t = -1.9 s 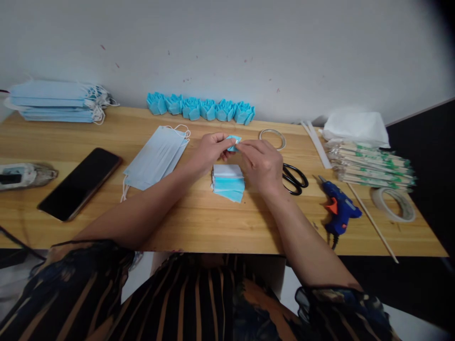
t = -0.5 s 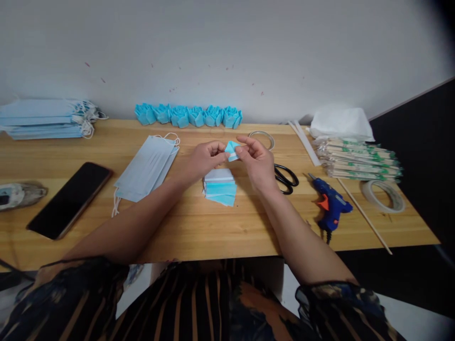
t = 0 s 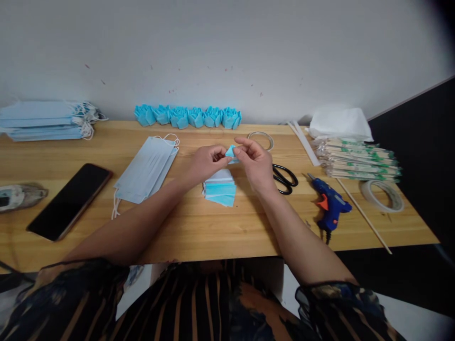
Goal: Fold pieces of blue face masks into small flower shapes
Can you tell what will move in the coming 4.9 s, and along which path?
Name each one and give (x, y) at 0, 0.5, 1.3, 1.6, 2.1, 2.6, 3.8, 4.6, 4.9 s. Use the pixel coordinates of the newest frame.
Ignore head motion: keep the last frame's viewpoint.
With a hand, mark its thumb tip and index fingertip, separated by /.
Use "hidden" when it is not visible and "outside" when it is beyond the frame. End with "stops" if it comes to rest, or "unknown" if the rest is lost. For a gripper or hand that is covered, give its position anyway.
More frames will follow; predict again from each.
left hand: (230, 159)/(222, 164) (225, 164)/(228, 165) (228, 152)/(221, 159) (224, 148)/(219, 156) stops
right hand: (233, 147)/(233, 140) (220, 160)/(220, 159) (241, 145)/(239, 134) (269, 147)/(263, 145) (257, 155)/(254, 157) (259, 155)/(256, 157) (264, 159)/(261, 161) (258, 162)/(257, 163) (258, 160)/(259, 161)

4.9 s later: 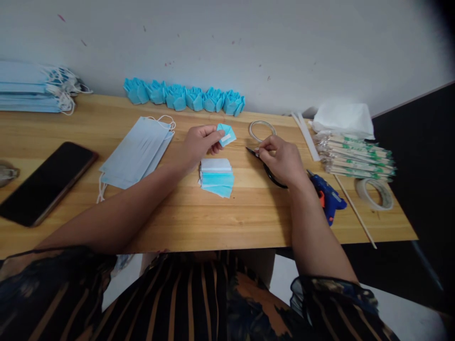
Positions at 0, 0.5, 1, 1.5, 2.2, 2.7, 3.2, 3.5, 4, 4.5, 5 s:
folded blue mask petal: (226, 134) (227, 135) (226, 135) (226, 135) (230, 144) (239, 153) (242, 157) (242, 155) (245, 155) (237, 152) (230, 148)
small piece of white tape: hidden (259, 141) (256, 143) (260, 139) (262, 134) (252, 148) (251, 147) (252, 144) (254, 144) (255, 142) (247, 146)
left hand: (226, 131)/(220, 144) (227, 131)/(219, 144) (226, 132)/(220, 145) (227, 132)/(220, 144) (235, 141)/(236, 136) (243, 148)/(242, 150) (244, 150)/(242, 151) (245, 148)/(243, 149) (252, 148)/(247, 149) (243, 146)/(237, 142) (235, 141)/(229, 140)
right hand: (259, 151)/(260, 152) (260, 143)/(261, 144) (258, 145)/(257, 147) (261, 140)/(261, 142) (261, 132)/(263, 139) (262, 133)/(262, 139) (261, 132)/(261, 139) (262, 133)/(262, 137) (257, 138)/(257, 142) (256, 140)/(257, 144) (250, 146)/(250, 148)

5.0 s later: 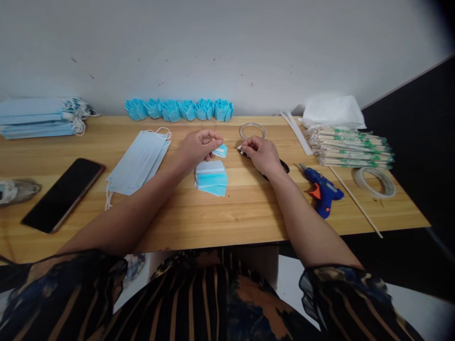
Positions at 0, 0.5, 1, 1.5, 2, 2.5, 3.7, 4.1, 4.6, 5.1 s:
folded blue mask petal: (220, 151) (219, 150) (221, 146) (223, 141) (223, 141) (222, 138) (222, 142) stops
small piece of white tape: (240, 148) (240, 147) (249, 131) (228, 136) (237, 132) (240, 132) (230, 141) (228, 141) stops
left hand: (224, 143)/(219, 143) (223, 142)/(219, 143) (220, 139)/(222, 133) (221, 140)/(220, 123) (222, 146)/(219, 155) (222, 143)/(214, 154) (223, 145)/(216, 156) stops
right hand: (242, 147)/(242, 149) (243, 148)/(243, 150) (249, 132)/(251, 135) (225, 136)/(229, 138) (235, 136)/(235, 137) (247, 131)/(246, 134) (234, 140)/(232, 148) (231, 141)/(229, 148) (230, 141)/(227, 146) (232, 142)/(223, 147)

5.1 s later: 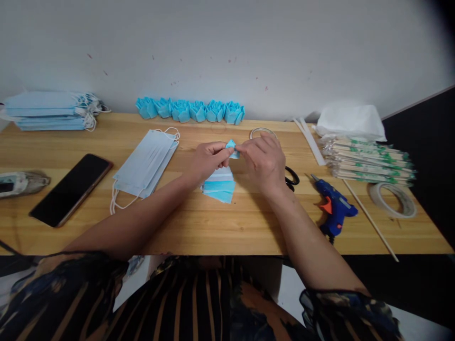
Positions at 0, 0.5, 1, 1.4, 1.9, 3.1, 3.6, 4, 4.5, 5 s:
folded blue mask petal: (232, 149) (234, 146) (235, 148) (234, 151) (237, 161) (237, 150) (240, 152) (239, 146) (232, 148) (202, 141)
thin stack of blue face masks: (146, 163) (146, 163) (146, 163) (146, 163) (146, 163) (146, 163) (146, 163) (146, 163) (147, 161) (143, 178)
left hand: (233, 150)/(226, 164) (233, 149)/(225, 162) (235, 151)/(226, 164) (238, 156)/(227, 163) (237, 164)/(227, 169) (234, 153)/(226, 161) (236, 156)/(227, 164) (227, 142)/(223, 154) (165, 163)/(166, 152) (155, 178)/(164, 163)
right hand: (243, 148)/(233, 152) (252, 140)/(244, 133) (238, 153)/(236, 138) (241, 149)/(237, 137) (245, 146)/(243, 150) (241, 145)/(243, 156) (253, 137)/(243, 147) (244, 147)/(243, 139) (236, 153)/(236, 144) (212, 143)/(204, 145)

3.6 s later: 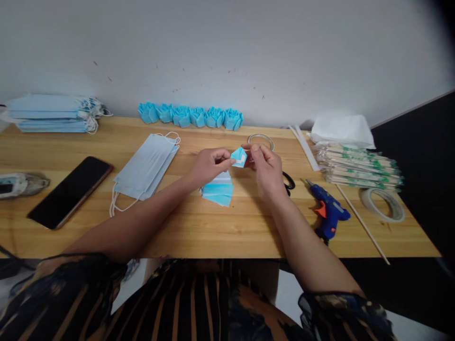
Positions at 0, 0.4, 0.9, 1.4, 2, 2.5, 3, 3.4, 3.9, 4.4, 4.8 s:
folded blue mask petal: (239, 157) (238, 152) (230, 153) (202, 146) (190, 158) (181, 151) (177, 150) stops
blue and white rectangular mask piece: (218, 184) (218, 184) (218, 184) (218, 184) (218, 184) (214, 182) (224, 164) (213, 164) (209, 157) (212, 164) (212, 165)
thin stack of blue face masks: (146, 167) (146, 167) (146, 164) (142, 181) (126, 160) (134, 161) stops
left hand: (234, 161)/(226, 168) (226, 147)/(222, 158) (165, 166)/(166, 156) (155, 181)/(164, 167) (174, 157)/(178, 147) (182, 155)/(188, 146) (210, 157)/(212, 172) (212, 144)/(226, 161) (212, 157)/(214, 143) (217, 164)/(220, 151) (218, 165)/(222, 152)
right hand: (251, 143)/(241, 152) (242, 152)/(242, 144) (234, 158)/(234, 149) (212, 148)/(204, 150) (223, 156)/(210, 152) (218, 189)/(212, 178) (236, 159)/(232, 161) (230, 167)/(222, 166) (230, 165)/(225, 154) (227, 169)/(226, 170) (226, 170)/(227, 172)

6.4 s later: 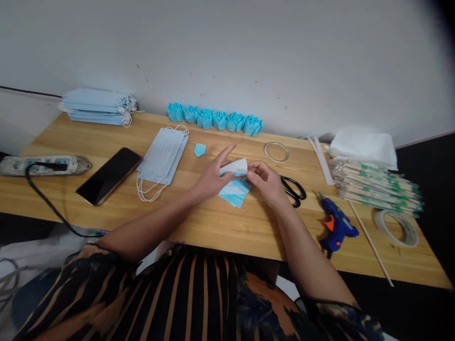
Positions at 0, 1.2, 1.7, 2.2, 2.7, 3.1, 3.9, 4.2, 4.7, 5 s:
blue and white rectangular mask piece: (235, 169) (242, 173) (242, 171) (233, 165) (235, 166) (236, 167) (237, 166) (207, 132) (163, 101) (182, 101)
left hand: (234, 175)/(235, 144) (239, 173)/(240, 159) (239, 172)/(236, 158) (236, 163)/(228, 170) (237, 165)/(229, 174) (240, 166)/(229, 177) (239, 166)/(230, 174) (207, 130)/(204, 136) (167, 101)/(165, 102) (184, 100)/(183, 101)
right hand: (247, 172)/(245, 169) (242, 175)/(244, 164) (243, 175)/(244, 165) (249, 162)/(249, 152) (250, 133)/(261, 126) (251, 130)/(258, 126) (267, 124)/(265, 121) (244, 150)/(239, 147) (244, 201)/(239, 198) (244, 204)/(238, 202)

